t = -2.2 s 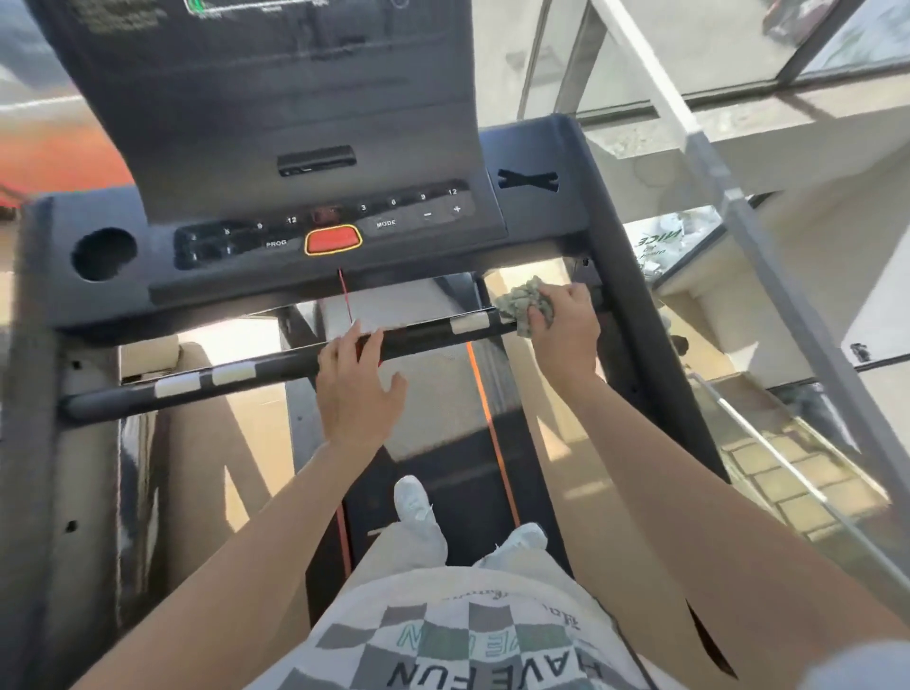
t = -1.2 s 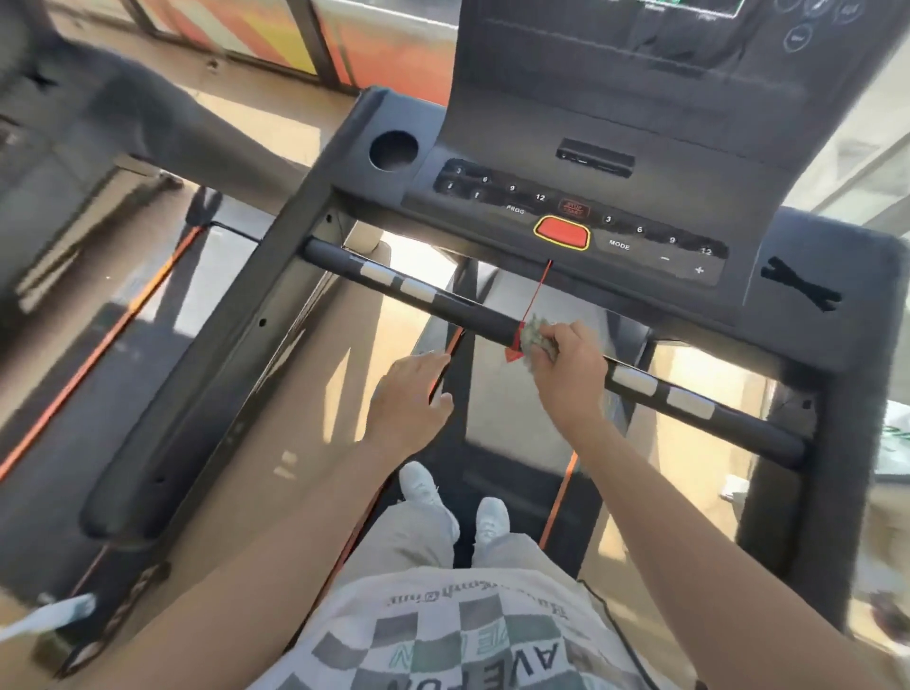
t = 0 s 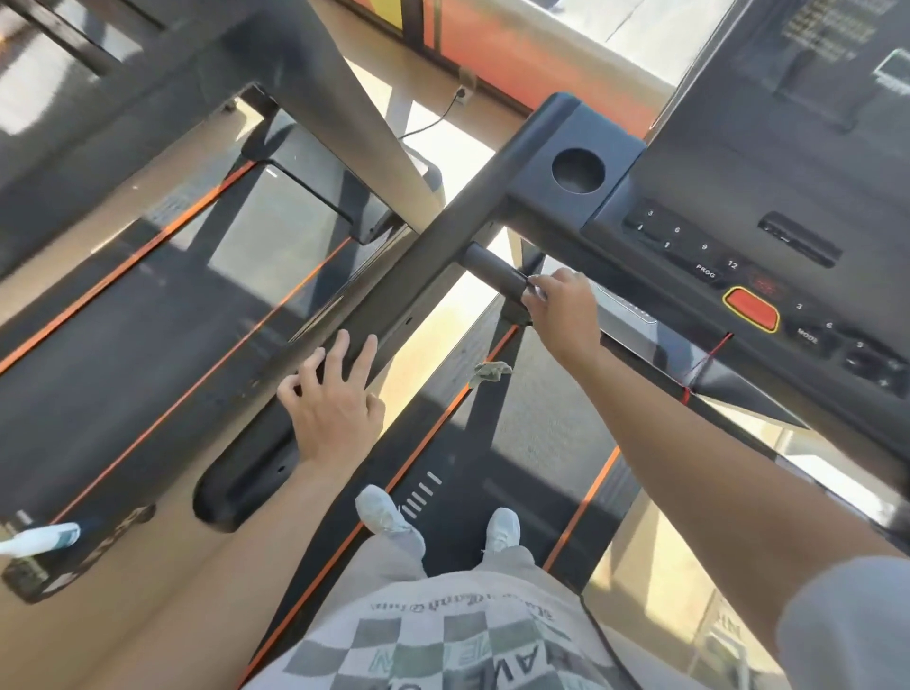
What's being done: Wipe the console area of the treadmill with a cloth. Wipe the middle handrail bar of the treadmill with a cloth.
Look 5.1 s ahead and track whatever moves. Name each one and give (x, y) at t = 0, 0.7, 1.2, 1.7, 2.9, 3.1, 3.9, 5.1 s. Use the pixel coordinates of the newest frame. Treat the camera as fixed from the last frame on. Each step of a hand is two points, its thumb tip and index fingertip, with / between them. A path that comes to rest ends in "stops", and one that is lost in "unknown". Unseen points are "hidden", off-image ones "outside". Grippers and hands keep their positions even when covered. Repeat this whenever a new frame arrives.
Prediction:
green striped cloth: (491, 371) (491, 371) (491, 371) (474, 402) (410, 478) (325, 434) (311, 427) (209, 525)
left hand: (361, 393)/(363, 340) (454, 438)/(457, 427) (455, 430)/(461, 424) (456, 421)/(457, 410) (358, 458)/(363, 456) (267, 426)/(265, 407) (293, 443)/(282, 409) (192, 545)/(196, 532)
right hand: (534, 290)/(535, 288) (501, 431)/(503, 420) (477, 424)/(478, 407) (482, 409)/(481, 409) (469, 427)/(461, 438) (397, 381)/(385, 374) (337, 382)/(325, 367) (230, 523)/(214, 500)

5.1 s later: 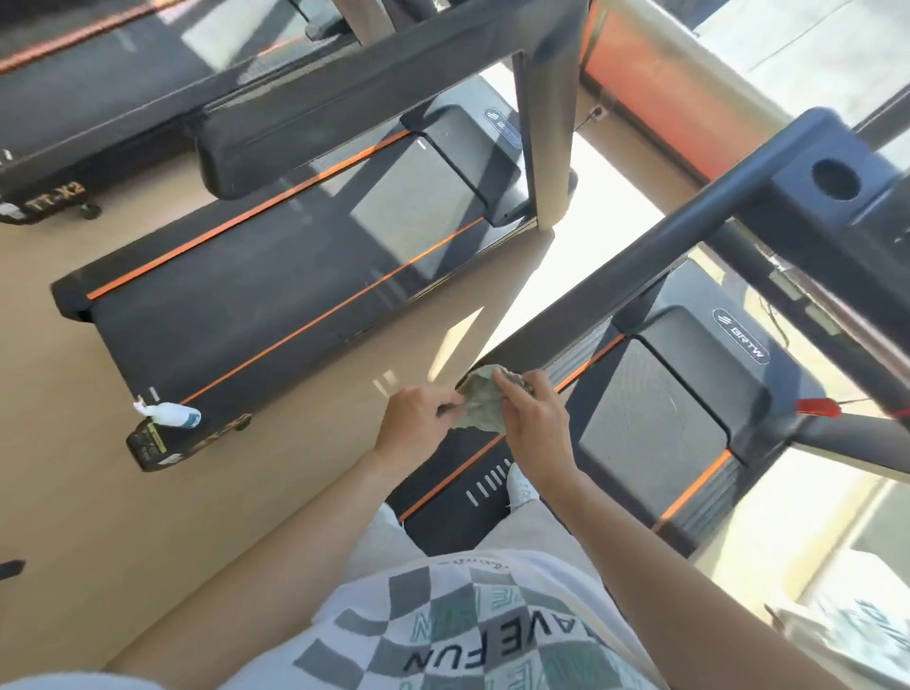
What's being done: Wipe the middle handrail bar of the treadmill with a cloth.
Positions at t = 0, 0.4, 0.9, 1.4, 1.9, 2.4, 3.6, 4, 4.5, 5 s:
green striped cloth: (483, 398) (346, 436) (262, 286) (220, 140) (230, 133) (244, 115) (285, 78) (235, 121) (235, 109) (347, 57)
left hand: (462, 412)/(464, 404) (326, 427)/(322, 423) (229, 310)/(223, 306) (171, 88)/(180, 93) (219, 128)/(236, 116) (255, 93)/(283, 83) (295, 75)/(321, 75) (222, 123)/(245, 118) (236, 104)/(263, 109) (351, 53)/(380, 53)
right hand: (508, 399)/(498, 377) (381, 425)/(360, 416) (274, 250)/(258, 236) (257, 110)/(258, 110) (242, 123)/(255, 108) (270, 94)/(306, 92) (265, 91)/(297, 96) (206, 131)/(231, 140) (206, 124)/(229, 130) (323, 68)/(354, 75)

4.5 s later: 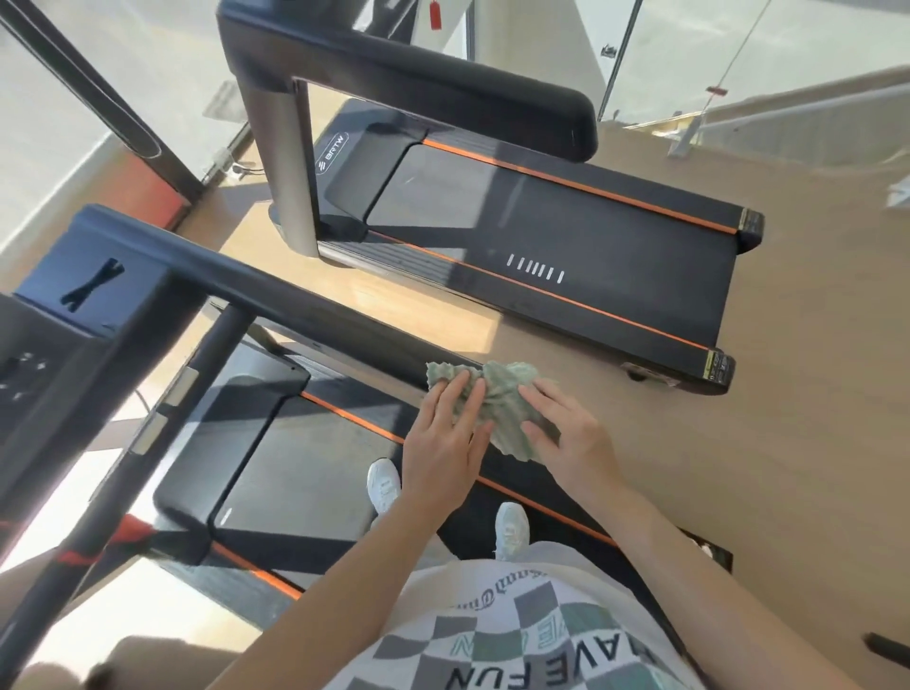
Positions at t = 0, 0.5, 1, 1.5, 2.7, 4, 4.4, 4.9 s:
green striped cloth: (493, 403) (357, 342) (249, 295) (160, 274) (74, 248) (120, 235) (193, 266) (300, 308)
left hand: (482, 416)/(472, 382) (343, 348)/(327, 320) (241, 293)/(225, 269) (139, 265)/(123, 251) (83, 261)/(51, 237) (133, 228)/(126, 205) (202, 246)/(210, 252) (297, 298)/(308, 288)
right hand: (526, 428)/(523, 389) (385, 355)/(378, 319) (275, 310)/(270, 276) (178, 273)/(165, 237) (96, 259)/(74, 232) (142, 244)/(158, 224) (205, 262)/(218, 271) (309, 316)/(321, 300)

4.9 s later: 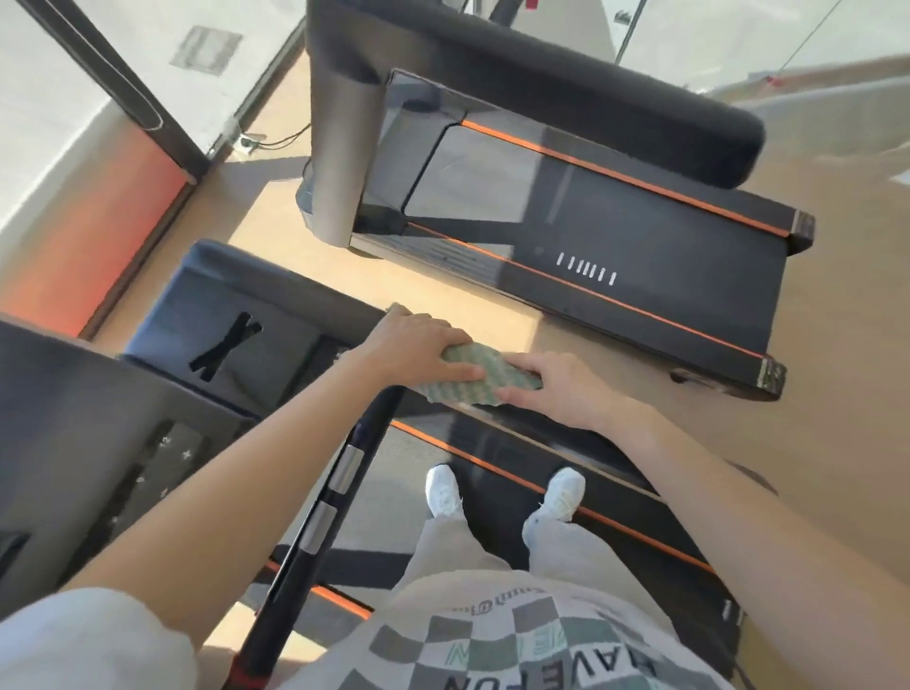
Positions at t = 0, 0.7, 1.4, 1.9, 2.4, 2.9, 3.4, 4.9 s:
green striped cloth: (475, 374) (661, 453) (728, 492) (755, 413) (743, 462) (669, 426) (545, 377) (354, 299)
left hand: (483, 369)/(466, 343) (665, 466)/(645, 419) (755, 472)/(734, 472) (732, 407)/(747, 406) (714, 451)/(724, 457) (647, 419)/(653, 434) (520, 367)/(538, 383) (315, 280)/(339, 296)
right hand: (499, 390)/(496, 364) (687, 482)/(686, 441) (762, 479)/(741, 456) (782, 435)/(786, 425) (753, 468)/(751, 470) (698, 444)/(678, 440) (569, 392)/(554, 389) (380, 309)/(360, 306)

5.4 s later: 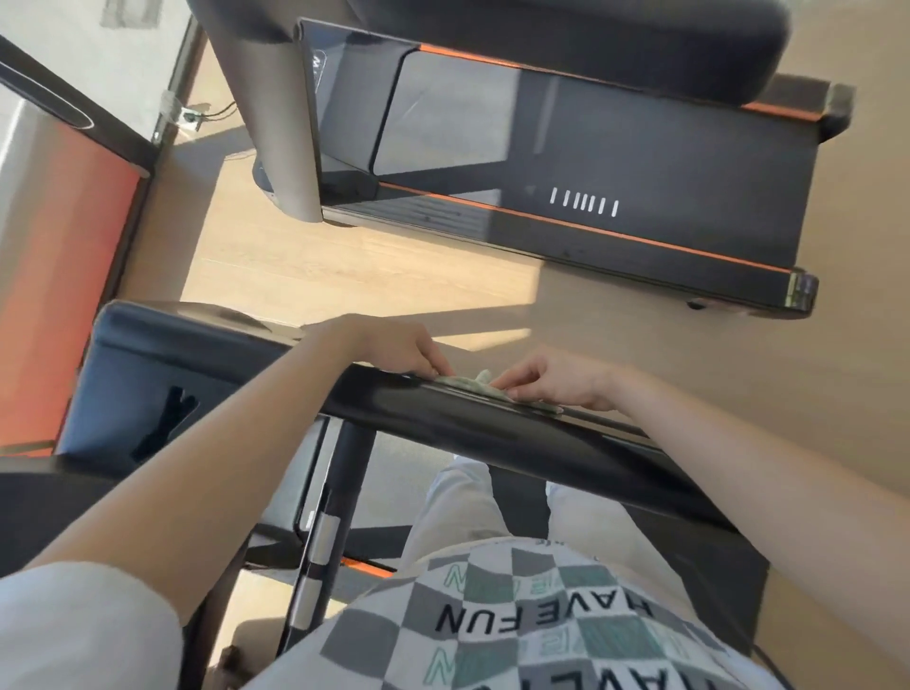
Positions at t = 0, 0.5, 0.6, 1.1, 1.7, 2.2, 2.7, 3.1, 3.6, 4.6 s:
green striped cloth: (476, 386) (614, 420) (642, 429) (770, 466) (809, 520) (800, 506) (630, 473) (477, 429) (331, 414) (343, 436)
left hand: (432, 371)/(455, 385) (573, 408)/(587, 417) (607, 417)/(616, 424) (757, 460)/(718, 477) (851, 519)/(816, 503) (762, 536)/(752, 524) (595, 489)/(580, 492) (445, 454)/(440, 456) (301, 459)/(315, 441) (345, 438)/(338, 426)
right hand: (509, 396)/(488, 389) (657, 436)/(631, 430) (687, 444)/(660, 439) (792, 486)/(772, 476) (796, 535)/(795, 527) (800, 537)/(815, 517) (657, 499)/(656, 482) (513, 458)/(506, 439) (376, 420)/(353, 406) (361, 472)/(358, 461)

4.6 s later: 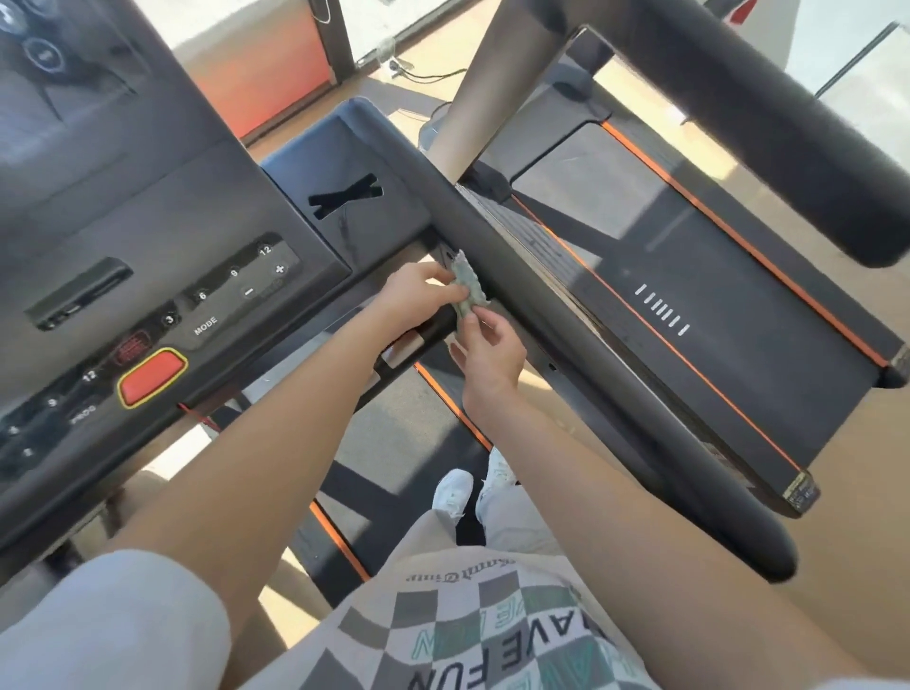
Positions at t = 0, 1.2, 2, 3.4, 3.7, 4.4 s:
green striped cloth: (468, 285) (347, 391) (268, 454) (455, 296) (385, 362) (398, 416)
left hand: (468, 287)/(458, 283) (351, 383)/(343, 395) (266, 452)/(242, 472) (444, 296)/(443, 325) (372, 371)/(349, 393) (403, 439)/(393, 427)
right hand: (467, 316)/(469, 308) (351, 397)/(367, 414) (267, 485)/(287, 480) (456, 327)/(464, 319) (399, 387)/(406, 382) (448, 405)/(440, 395)

